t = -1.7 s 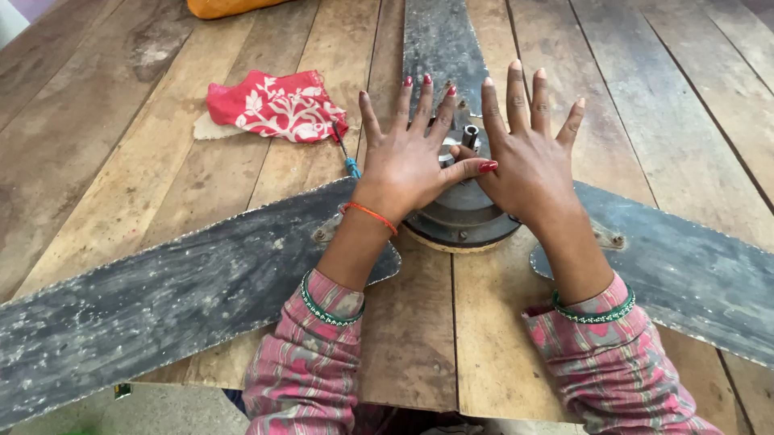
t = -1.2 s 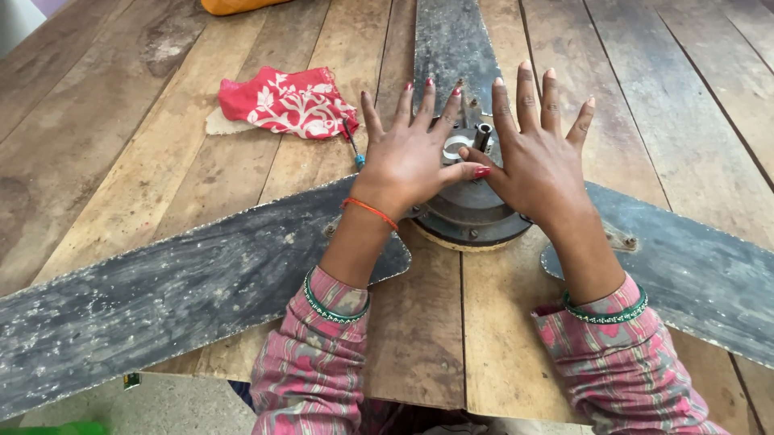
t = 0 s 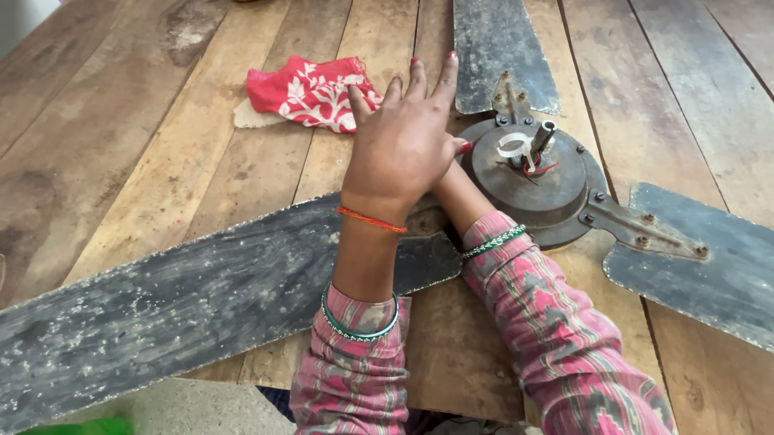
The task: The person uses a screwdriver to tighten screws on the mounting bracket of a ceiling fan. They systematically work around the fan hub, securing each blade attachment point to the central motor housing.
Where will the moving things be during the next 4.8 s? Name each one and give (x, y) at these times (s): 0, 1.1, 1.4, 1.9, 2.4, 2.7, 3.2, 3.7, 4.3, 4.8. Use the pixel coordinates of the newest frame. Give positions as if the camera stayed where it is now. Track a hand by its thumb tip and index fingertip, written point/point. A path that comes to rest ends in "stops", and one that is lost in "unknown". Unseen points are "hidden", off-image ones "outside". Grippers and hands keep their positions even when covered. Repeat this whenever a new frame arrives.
blue-handled screwdriver: hidden hidden (466, 107) (665, 53) (755, 76) (701, 137) (668, 162) (670, 158) (672, 156) (661, 154)
left hand: (457, 143)/(448, 51) (458, 129)/(448, 51) (461, 108)/(463, 34) (596, 135)/(631, 45) (520, 98)/(498, 57) (523, 100)/(530, 110) (538, 118)/(533, 120) stops
right hand: (382, 140)/(382, 112) (394, 123)/(398, 111) (451, 108)/(453, 87) (687, 60)/(736, 29) outside (703, 129)/(749, 99) (666, 150)/(710, 103) (657, 137)/(721, 95) (663, 131)/(725, 92) (652, 114)/(703, 85)

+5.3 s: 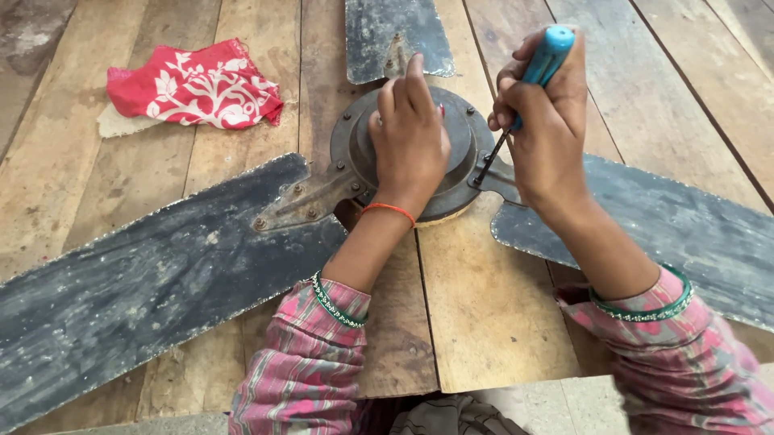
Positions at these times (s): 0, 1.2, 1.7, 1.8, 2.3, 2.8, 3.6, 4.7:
blue-handled screwdriver: (516, 121) (534, 106) (490, 101) (498, 99) (498, 113) (526, 91) (508, 102) (536, 118)
left hand: (438, 110)/(416, 54) (433, 113)/(420, 69) (434, 112)/(425, 73) stops
right hand: (512, 90)/(525, 64) (585, 45)/(555, 55) (525, 56)/(489, 85) (540, 49)/(491, 85) (521, 59)/(487, 84) (586, 42)/(528, 94) (491, 110)/(491, 84) (500, 174)/(484, 176)

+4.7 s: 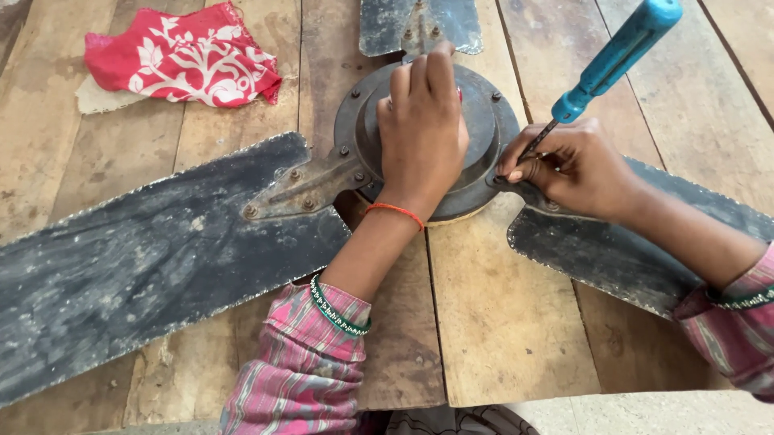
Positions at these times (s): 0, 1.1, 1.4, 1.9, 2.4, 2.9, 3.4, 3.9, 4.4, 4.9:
blue-handled screwdriver: (568, 106) (547, 89) (530, 68) (535, 80) (531, 95) (556, 107) (546, 114) (578, 93) (537, 105) (513, 121)
left hand: (457, 95)/(448, 50) (570, 103)/(560, 66) (541, 88)/(536, 52) (544, 96)/(548, 53) (544, 114)/(523, 70) (472, 59)/(449, 67) (463, 59)/(437, 69) stops
right hand: (521, 167)/(503, 170) (517, 171)/(515, 152) (610, 25)/outside (552, 39)/(527, 29) (567, 20)/(547, 42) outside/(617, 41) outside/(623, 51) outside/(665, 47) outside/(604, 50) outside/(568, 63)

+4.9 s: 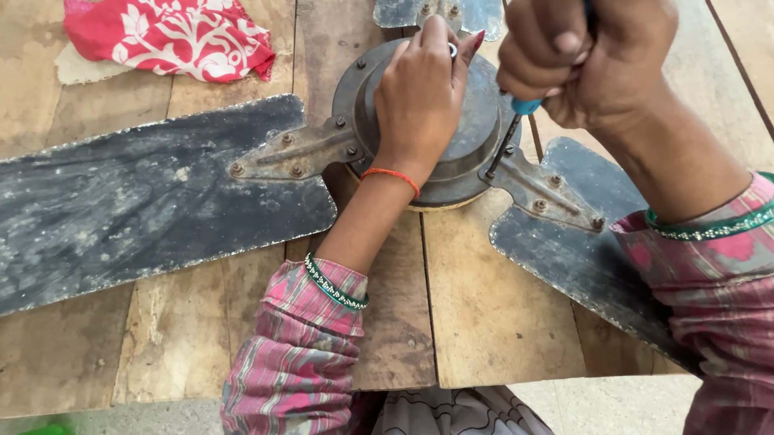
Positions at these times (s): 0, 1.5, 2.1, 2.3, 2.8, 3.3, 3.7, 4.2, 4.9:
blue-handled screwdriver: (525, 104) (540, 101) (562, 82) (556, 79) (523, 79) (546, 87) (536, 88) (536, 68) (530, 82)
left hand: (477, 40)/(447, 47) (474, 35)/(447, 43) (476, 33)/(449, 40) (477, 32)/(451, 42) (467, 40)/(439, 49) (464, 45)/(438, 51) (468, 44)/(441, 48) (464, 50)/(444, 43) (460, 58)/(442, 43)
right hand: outside/(586, 45) outside/(613, 55) (633, 1)/(589, 53) (619, 7)/(579, 53) outside/(566, 27) outside/(586, 45) outside/(572, 52) outside/(559, 30) outside/(588, 15)

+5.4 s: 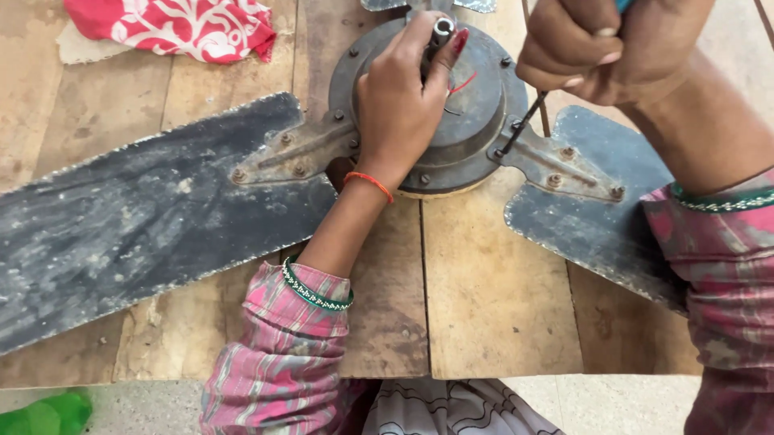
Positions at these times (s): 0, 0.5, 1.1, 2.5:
blue-handled screwdriver: (544, 92) (580, 73) (580, 56) (551, 76)
grey three-blade ceiling fan: (429, 98) (421, 93) (430, 98) (419, 84)
right hand: outside/(624, 25) outside/(671, 40) outside/(619, 27) outside/(616, 35)

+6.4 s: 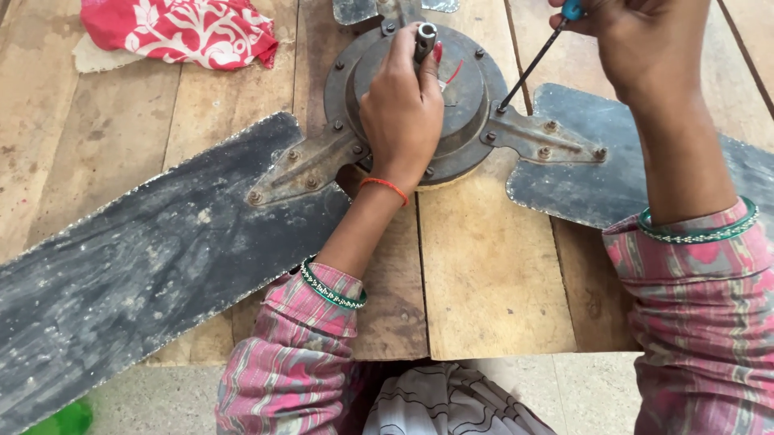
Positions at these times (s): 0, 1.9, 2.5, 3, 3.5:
blue-handled screwdriver: (572, 10) (552, 13) (560, 8) hidden hidden

